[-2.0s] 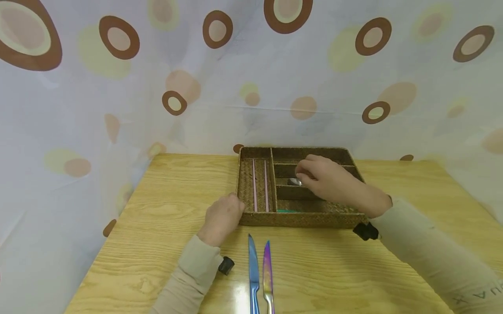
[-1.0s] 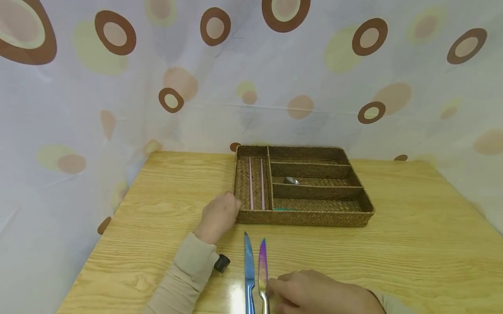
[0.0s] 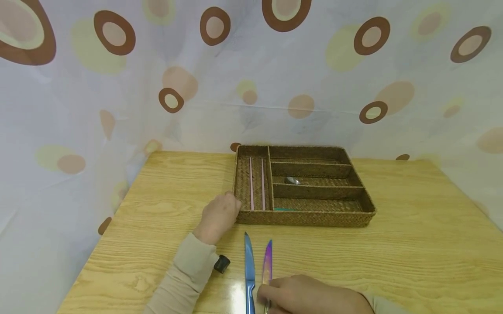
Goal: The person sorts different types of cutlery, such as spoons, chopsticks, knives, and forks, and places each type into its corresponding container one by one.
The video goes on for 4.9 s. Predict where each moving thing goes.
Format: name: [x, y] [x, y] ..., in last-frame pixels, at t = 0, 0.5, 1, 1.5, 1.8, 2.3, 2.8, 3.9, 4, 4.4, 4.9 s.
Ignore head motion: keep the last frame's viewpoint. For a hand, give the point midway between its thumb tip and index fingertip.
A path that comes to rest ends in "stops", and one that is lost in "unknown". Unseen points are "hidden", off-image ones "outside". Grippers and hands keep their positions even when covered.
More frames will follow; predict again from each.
iridescent purple knife: [266, 277] [281, 274] [283, 277] [298, 275] [304, 272] [312, 282] [316, 279] [317, 234] [319, 231] [314, 218] [308, 207]
right hand: [271, 302] [278, 299] [289, 299] [303, 296] [311, 288] [326, 282] [328, 283] [327, 233] [326, 228] [321, 216] [314, 206]

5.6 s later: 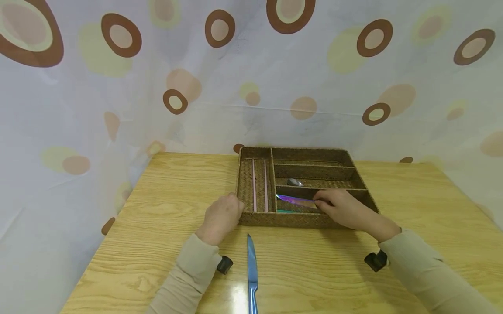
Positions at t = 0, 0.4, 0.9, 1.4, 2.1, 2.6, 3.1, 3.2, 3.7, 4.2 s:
blue metal knife: [252, 280] [252, 280] [252, 280] [252, 280] [252, 280] [252, 280] [252, 280] [253, 278] [257, 277] [268, 277]
right hand: [317, 203] [317, 204] [318, 204] [318, 205] [312, 205] [276, 247] [251, 309] [253, 307] [255, 304] [272, 301]

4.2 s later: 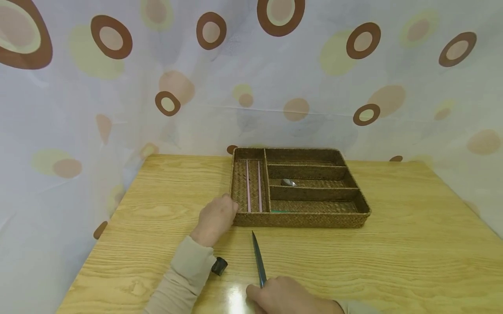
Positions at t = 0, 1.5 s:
blue metal knife: [263, 277] [303, 224]
right hand: [267, 300] [322, 230]

